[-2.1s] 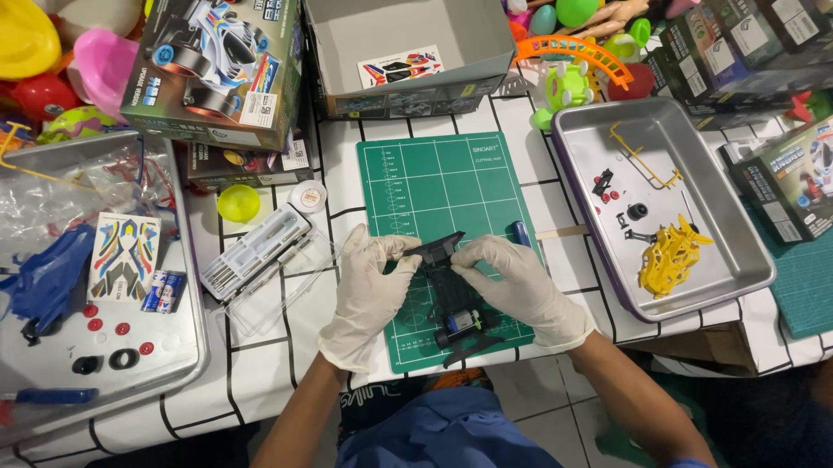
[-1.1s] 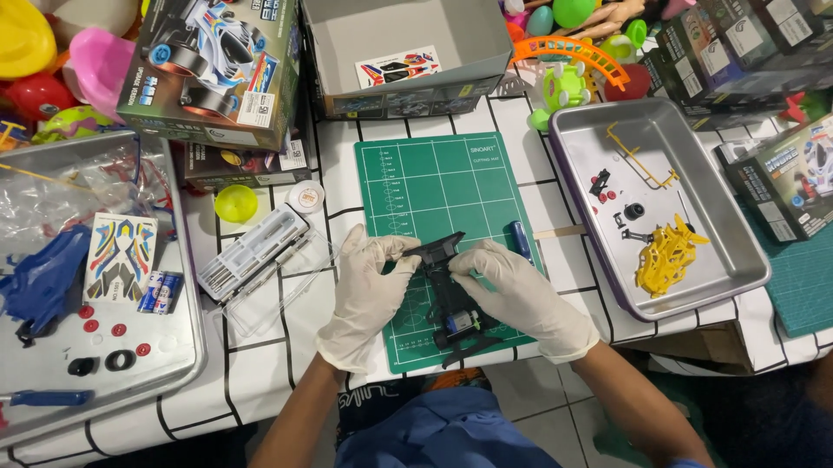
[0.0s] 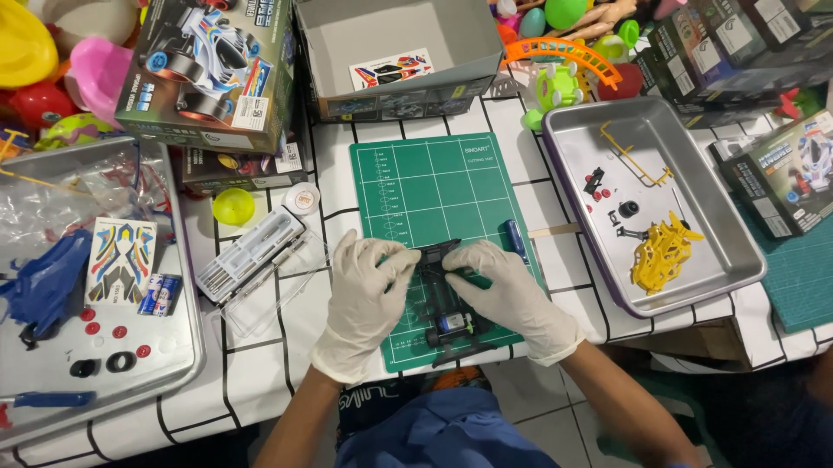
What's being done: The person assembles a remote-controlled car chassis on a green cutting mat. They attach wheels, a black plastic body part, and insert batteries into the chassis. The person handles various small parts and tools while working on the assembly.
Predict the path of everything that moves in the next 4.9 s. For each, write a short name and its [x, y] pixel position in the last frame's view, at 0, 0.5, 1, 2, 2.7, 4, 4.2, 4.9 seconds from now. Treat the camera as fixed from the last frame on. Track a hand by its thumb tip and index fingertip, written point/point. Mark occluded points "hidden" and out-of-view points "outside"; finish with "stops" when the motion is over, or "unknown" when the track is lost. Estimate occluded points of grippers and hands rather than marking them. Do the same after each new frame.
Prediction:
left hand: [412, 266]/[419, 256] [426, 276]/[428, 268] [427, 275]/[429, 271] [432, 284]/[428, 270] [427, 276]/[426, 269] [427, 274]/[431, 262] [425, 276]/[432, 264] [429, 271]/[421, 272]

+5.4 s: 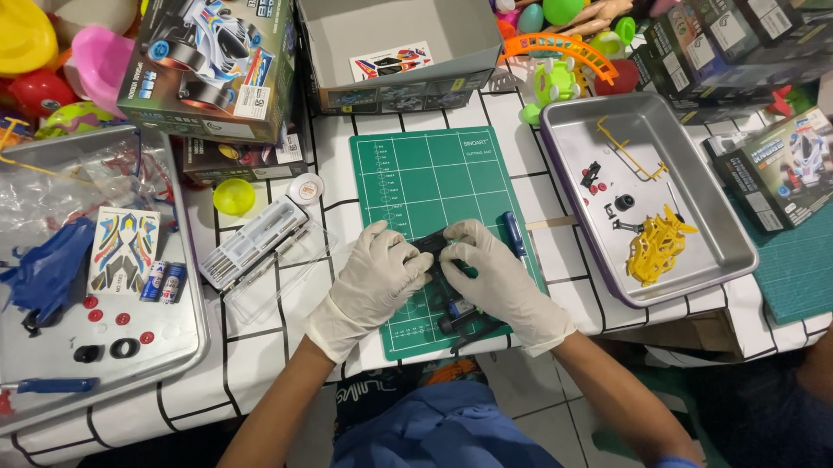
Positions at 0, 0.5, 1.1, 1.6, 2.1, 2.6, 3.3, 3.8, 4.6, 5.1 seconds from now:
tiny metal contact piece: hidden hidden hidden hidden hidden [463, 314] [456, 332] [454, 364] [454, 352] [452, 347]
left hand: [431, 266]/[428, 252] [429, 271]/[428, 261] [432, 267]/[433, 268] [437, 287]/[424, 259] [438, 288]/[427, 256] [453, 327]/[453, 307] [444, 329]/[444, 331] [449, 373]/[448, 361] [452, 354]/[448, 358] [436, 356]/[451, 353]
right hand: [445, 267]/[443, 260] [448, 261]/[448, 262] [451, 264]/[449, 263] [452, 267]/[448, 260] [454, 261]/[453, 261] [488, 294]/[485, 308] [465, 337]/[467, 336] [460, 358]/[463, 366] [457, 348]/[454, 353] [459, 341]/[446, 348]

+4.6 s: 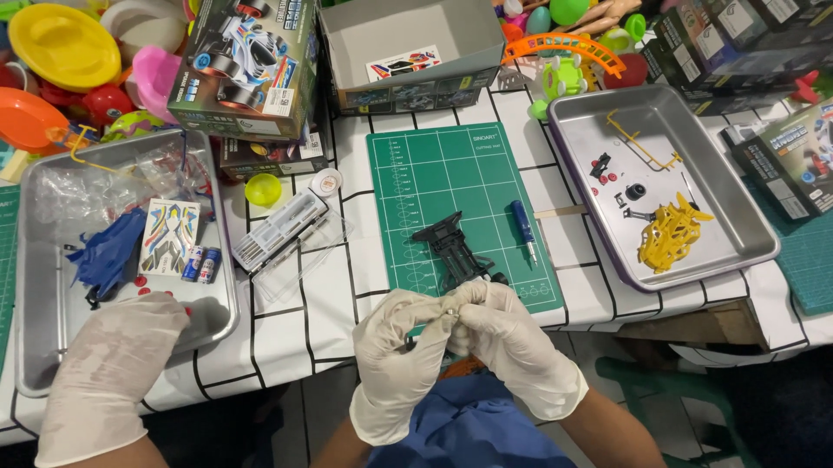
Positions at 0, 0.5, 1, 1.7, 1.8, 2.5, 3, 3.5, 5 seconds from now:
left hand: [448, 312]/[443, 314] [432, 312]/[446, 309] [441, 310]/[446, 308] [427, 296]/[431, 312] [435, 305]/[433, 325] [436, 317]/[439, 321] [432, 318]/[434, 335] [433, 319]/[443, 337] [428, 324]/[431, 342]
right hand: [455, 310]/[452, 316] [457, 306]/[446, 313] [454, 303]/[470, 321] [456, 312]/[474, 283] [452, 314]/[466, 293] [448, 319]/[456, 315] [448, 325]/[453, 323] [450, 330]/[462, 323] [455, 315]/[466, 319]

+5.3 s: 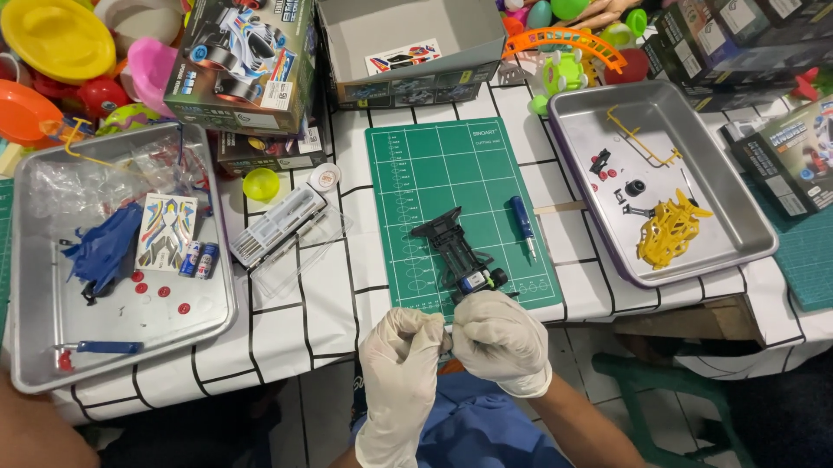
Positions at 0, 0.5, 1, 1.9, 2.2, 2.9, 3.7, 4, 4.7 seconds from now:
left hand: [433, 321]/[433, 342] [445, 325]/[447, 341] [438, 320]/[438, 338] [439, 266]/[419, 246] [447, 269]/[429, 246] [445, 267]/[438, 245] [444, 263]/[438, 242] [438, 264]/[436, 249] [434, 259]/[435, 247]
right hand: [465, 310]/[479, 340] [473, 318]/[497, 342] [473, 316]/[481, 316] [463, 235]/[467, 229] [453, 235]/[458, 233] [455, 243]/[458, 240] stops

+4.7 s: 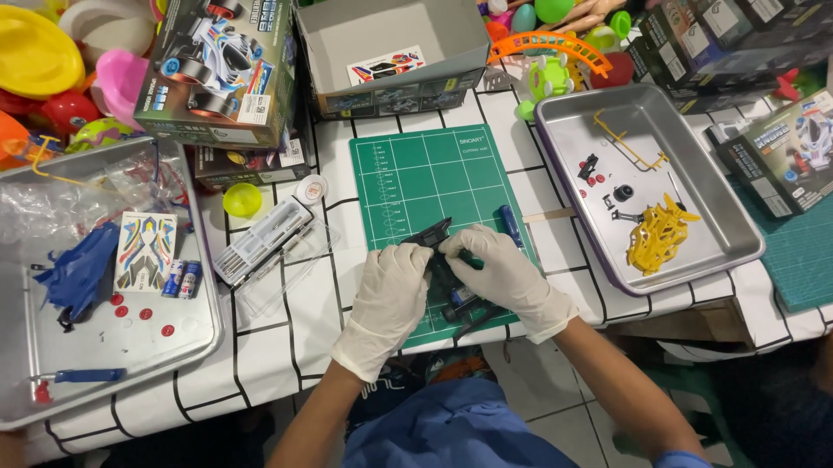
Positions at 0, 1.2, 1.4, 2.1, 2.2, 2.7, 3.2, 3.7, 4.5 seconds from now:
small black plastic cover piece: [587, 166] [587, 166] [587, 166] [587, 166] [587, 166] [587, 166] [603, 164] [524, 237] [470, 221]
thin black plastic bracket: [626, 217] [626, 217] [626, 217] [628, 218] [632, 216] [629, 238] stops
left hand: [423, 273]/[424, 261] [426, 266]/[441, 252] [427, 270]/[443, 251] [412, 292]/[423, 281] [407, 298]/[424, 290] [402, 324]/[407, 311] [383, 346]/[385, 332] [410, 262]/[412, 224] [424, 233]/[429, 221]
right hand: [449, 260]/[447, 255] [719, 189]/[698, 178] [697, 190]/[686, 187] [649, 225]/[633, 220] [649, 216]/[635, 218] [639, 208]/[627, 205] [621, 166]/[610, 170] [527, 264]/[533, 239] [476, 232]/[468, 212]

